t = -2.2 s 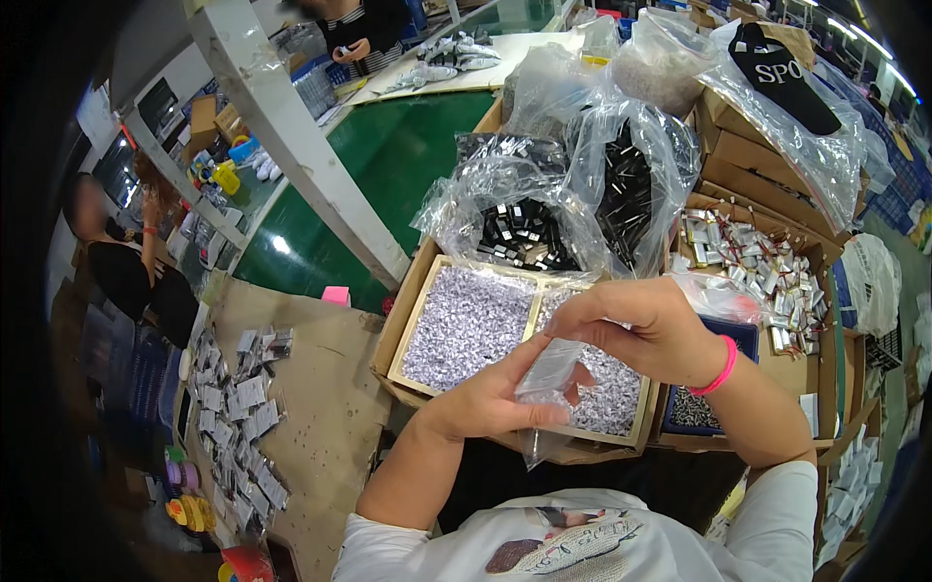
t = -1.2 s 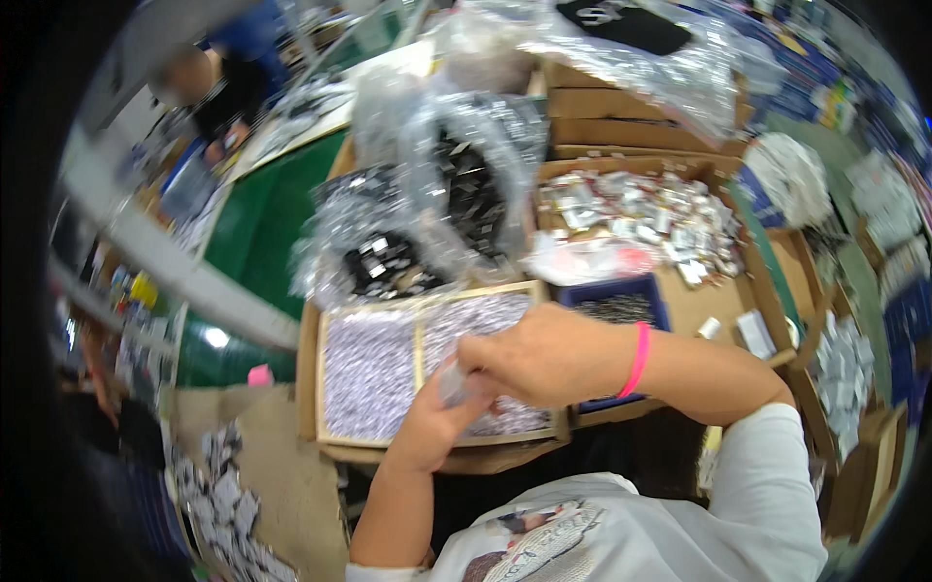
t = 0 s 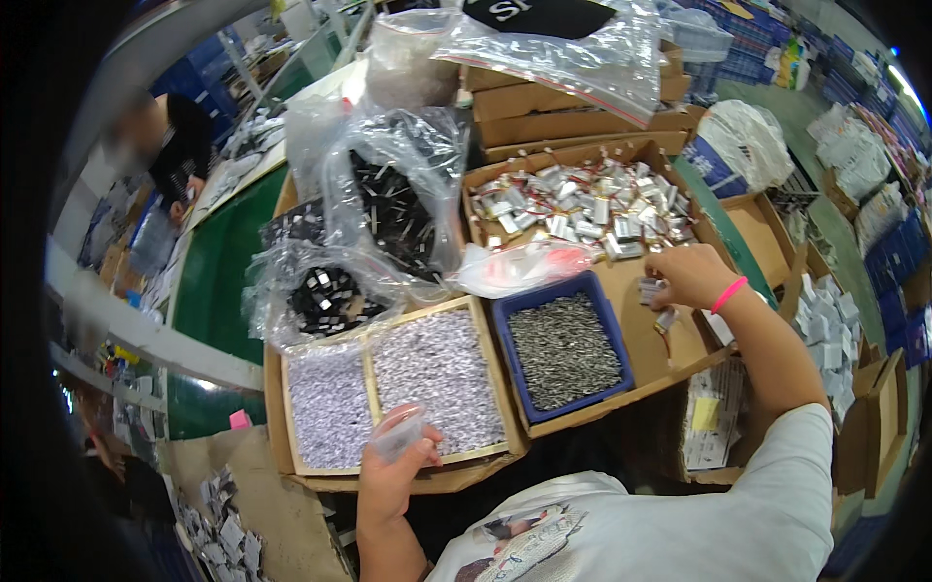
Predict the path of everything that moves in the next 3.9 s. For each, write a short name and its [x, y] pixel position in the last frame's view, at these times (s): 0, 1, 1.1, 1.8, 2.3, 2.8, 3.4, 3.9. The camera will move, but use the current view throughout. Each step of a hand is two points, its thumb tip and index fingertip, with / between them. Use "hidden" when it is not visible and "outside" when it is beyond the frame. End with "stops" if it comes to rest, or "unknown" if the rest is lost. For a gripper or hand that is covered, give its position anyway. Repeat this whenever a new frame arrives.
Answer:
small clear zip bag with paper insert: [398, 434] [412, 426] [412, 427] [398, 434] [381, 445] [389, 442] [421, 418] [409, 429]
silver batteries with red wires: [650, 290] hidden hidden hidden [644, 283] [585, 312] [413, 383] [398, 412]
left hand: [426, 440]/[416, 408] [433, 436]/[428, 399] [430, 437]/[426, 400] [417, 444]/[413, 408] [407, 452]/[400, 420] [413, 452]/[408, 418] [434, 422]/[449, 398] [420, 431]/[435, 403]
right hand: [655, 309]/[656, 276] [661, 289]/[653, 287] [659, 289]/[650, 286] [657, 288]/[664, 276] [656, 290]/[652, 287] [661, 264]/[663, 267] [416, 410]/[393, 380] [404, 424]/[381, 406]

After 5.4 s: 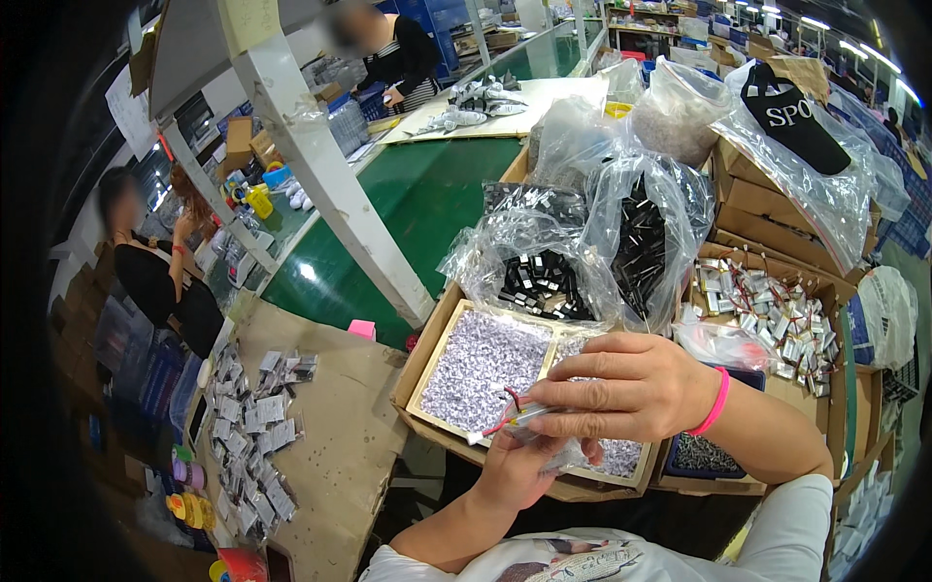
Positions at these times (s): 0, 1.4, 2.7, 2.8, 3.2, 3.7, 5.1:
small clear zip bag with paper insert: [550, 441] [554, 429] [558, 427] [557, 427] [572, 401] [576, 434] [551, 399]
silver batteries with red wires: [534, 420] [547, 409] [558, 417] [557, 418] [583, 401] [584, 444] [559, 413]
left hand: [559, 430]/[577, 405] [578, 426]/[589, 399] [592, 423]/[596, 396] [590, 421]/[594, 393] [602, 417]/[608, 382] [598, 461]/[609, 439] [575, 427]/[577, 391]
right hand: [585, 429]/[539, 412] [596, 415]/[576, 395] [608, 420]/[586, 405] [608, 421]/[585, 406] [602, 389]/[593, 371] [613, 408]/[607, 398] [576, 350]/[556, 322]

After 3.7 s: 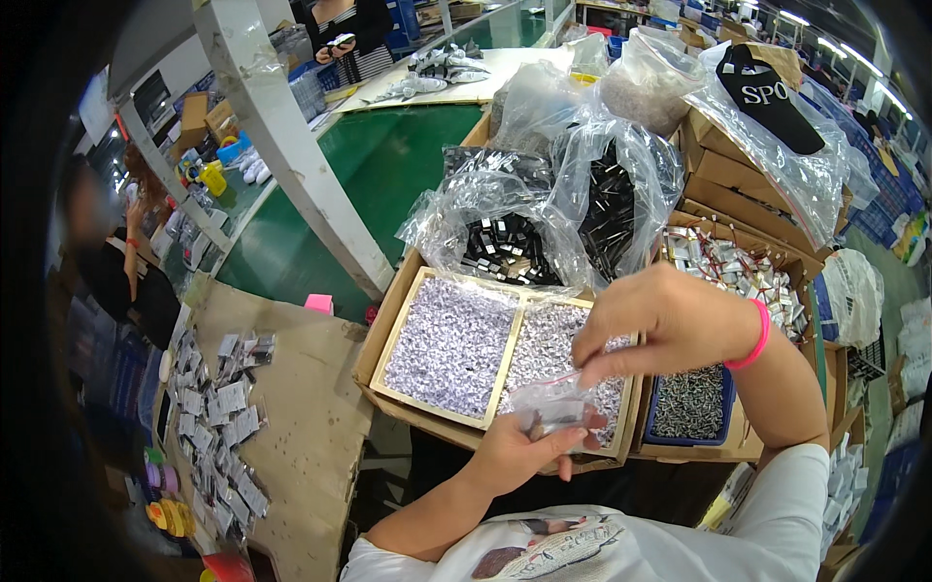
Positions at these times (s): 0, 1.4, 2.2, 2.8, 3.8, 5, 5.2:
small clear zip bag with paper insert: [555, 404] [523, 368] [556, 393] [542, 420] [476, 371] [545, 406] [544, 410]
silver batteries with red wires: [561, 415] [533, 383] [554, 407] hidden [495, 405] [544, 442] [544, 442]
black USB charger: hidden [535, 311] [561, 381] [542, 421] [481, 371] [545, 404] [543, 405]
left hand: [577, 432]/[586, 408] [550, 397]/[549, 359] [576, 416]/[583, 385] [565, 424]/[574, 392] [491, 386]/[507, 356] [556, 411]/[571, 382] [555, 410]/[570, 383]
right hand: [597, 376]/[590, 365] [553, 315]/[531, 285] [582, 383]/[575, 369] [542, 405]/[538, 390] [632, 244]/[626, 241] [588, 323]/[577, 300] [591, 337]/[577, 314]

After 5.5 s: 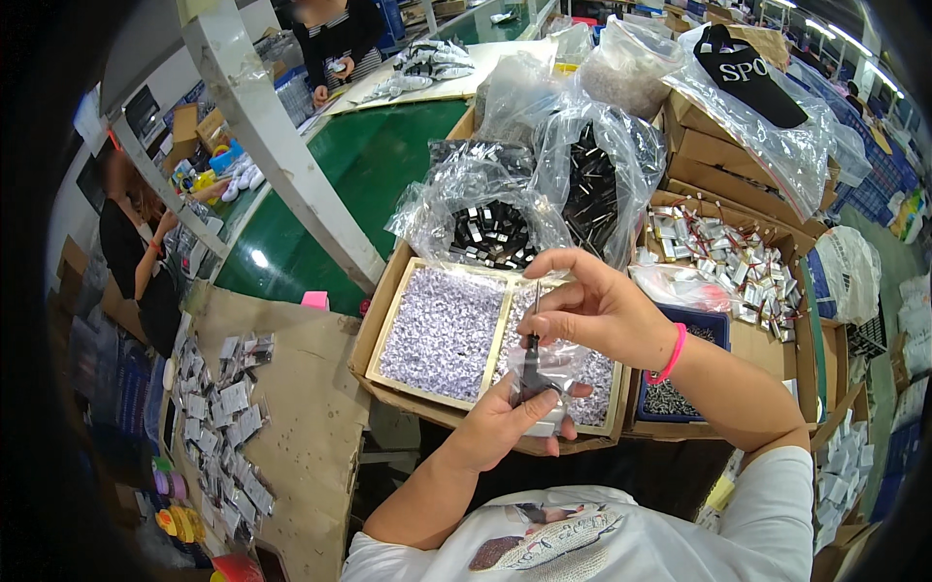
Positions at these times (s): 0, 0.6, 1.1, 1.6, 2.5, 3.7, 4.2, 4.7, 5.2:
small clear zip bag with paper insert: [542, 390] [523, 393] [517, 367] [536, 381] [517, 369] [502, 391] [481, 377] [389, 380] [388, 377]
silver batteries with red wires: [545, 419] [534, 409] [528, 382] [547, 395] [531, 396] [514, 408] [497, 406] [412, 400] [412, 401]
black USB charger: [540, 384] [530, 382] [529, 351] [537, 377] [516, 366] hidden [485, 373] [387, 374] [388, 374]
small black screwdriver: [533, 343] [509, 396] [509, 373] hidden hidden hidden hidden [365, 383] [365, 382]
small metal screws: hidden hidden hidden hidden [699, 373] [494, 365] hidden hidden hidden
left hand: [547, 387]/[566, 364] [462, 352]/[555, 347] [482, 374]/[519, 324] [553, 396]/[568, 367] [526, 376]/[540, 356] [515, 389]/[526, 372] [489, 381]/[507, 362] [392, 376]/[405, 355] [393, 377]/[403, 356]
right hand: [542, 323]/[528, 289] [533, 363]/[517, 341] [535, 330]/[515, 320] [538, 357]/[522, 350] [691, 382]/[690, 376] [517, 365]/[512, 365] [526, 323]/[519, 322] [555, 382]/[554, 371] [486, 347]/[480, 338]

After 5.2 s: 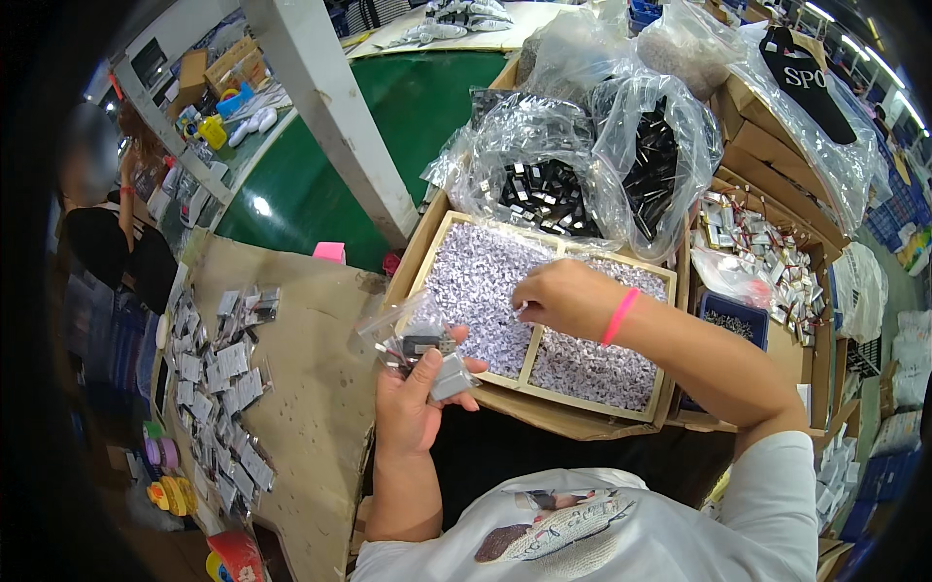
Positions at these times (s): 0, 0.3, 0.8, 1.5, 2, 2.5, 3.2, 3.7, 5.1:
small clear zip bag with paper insert: [422, 348] [425, 349] [441, 344] [501, 352] [577, 375] [604, 380] [578, 363] [580, 373] [643, 411]
silver batteries with red wires: [449, 377] [450, 380] [464, 371] [517, 380] [583, 395] [609, 401] [588, 373] hidden hidden
black USB charger: [422, 345] [425, 348] [444, 340] [505, 346] [578, 362] [605, 368] [589, 361] hidden hidden
small black screwdriver: [395, 354] [396, 357] [434, 355] [487, 351] [556, 364] [582, 370] hidden hidden hidden
tiny white plastic parts: [520, 308] [498, 305] [504, 273] [490, 311] hidden hidden hidden hidden hidden
left hand: [430, 349]/[439, 324] [435, 351]/[444, 328] [456, 346]/[466, 324] [520, 355]/[525, 337] [591, 372]/[597, 353] [617, 380]/[626, 359] [594, 384]/[601, 340] [587, 368]/[591, 346] [617, 404]/[617, 393]
right hand: [528, 318]/[521, 307] [510, 309]/[504, 302] [508, 270]/[498, 270] [516, 311]/[496, 309] [606, 344]/[596, 340] [627, 345]/[623, 339] [624, 333]/[617, 321] [620, 362]/[619, 348] [678, 407]/[689, 407]

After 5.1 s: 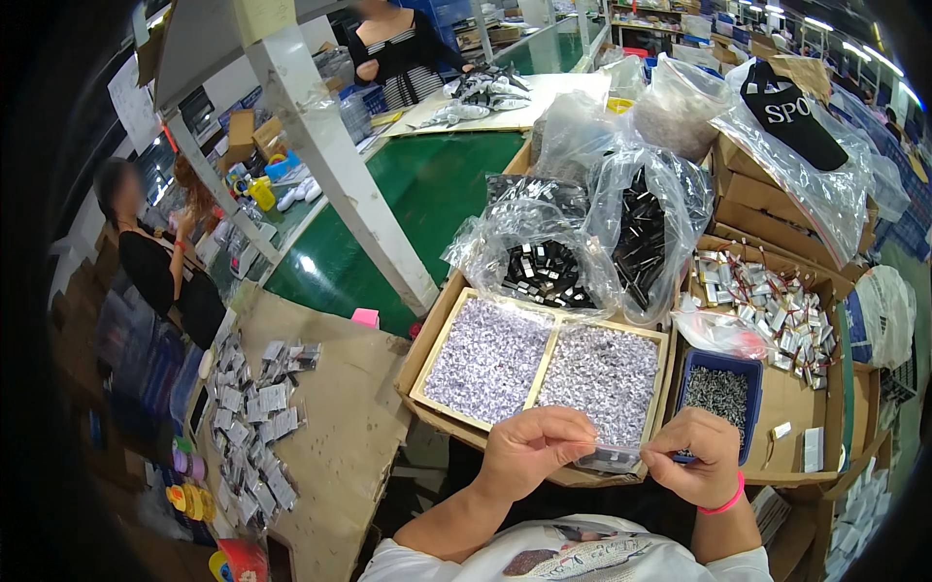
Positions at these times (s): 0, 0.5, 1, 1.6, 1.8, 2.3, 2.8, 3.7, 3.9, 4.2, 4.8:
small clear zip bag with paper insert: [610, 457] [577, 481] [371, 410] hidden hidden hidden hidden hidden hidden hidden hidden
small empty clear zip bag: hidden hidden hidden hidden hidden hidden [704, 323] [565, 414] [567, 413] [578, 402] [572, 394]
left hand: [587, 450]/[586, 440] [580, 465]/[581, 460] [340, 413]/[345, 405] [353, 419]/[357, 409] [433, 425]/[442, 416] [547, 442]/[558, 434] [572, 432]/[582, 405] [546, 406]/[546, 399] [577, 418]/[578, 415] [582, 413]/[587, 413] [583, 407]/[579, 405]
right hand: [646, 455]/[654, 454] [602, 468]/[604, 460] [557, 462]/[578, 452] [645, 442]/[644, 433] [738, 372]/[735, 365] [724, 351]/[725, 354] [727, 342]/[723, 333] [589, 412]/[592, 404] [583, 418]/[589, 409] [592, 414]/[595, 408] [595, 404]/[599, 396]

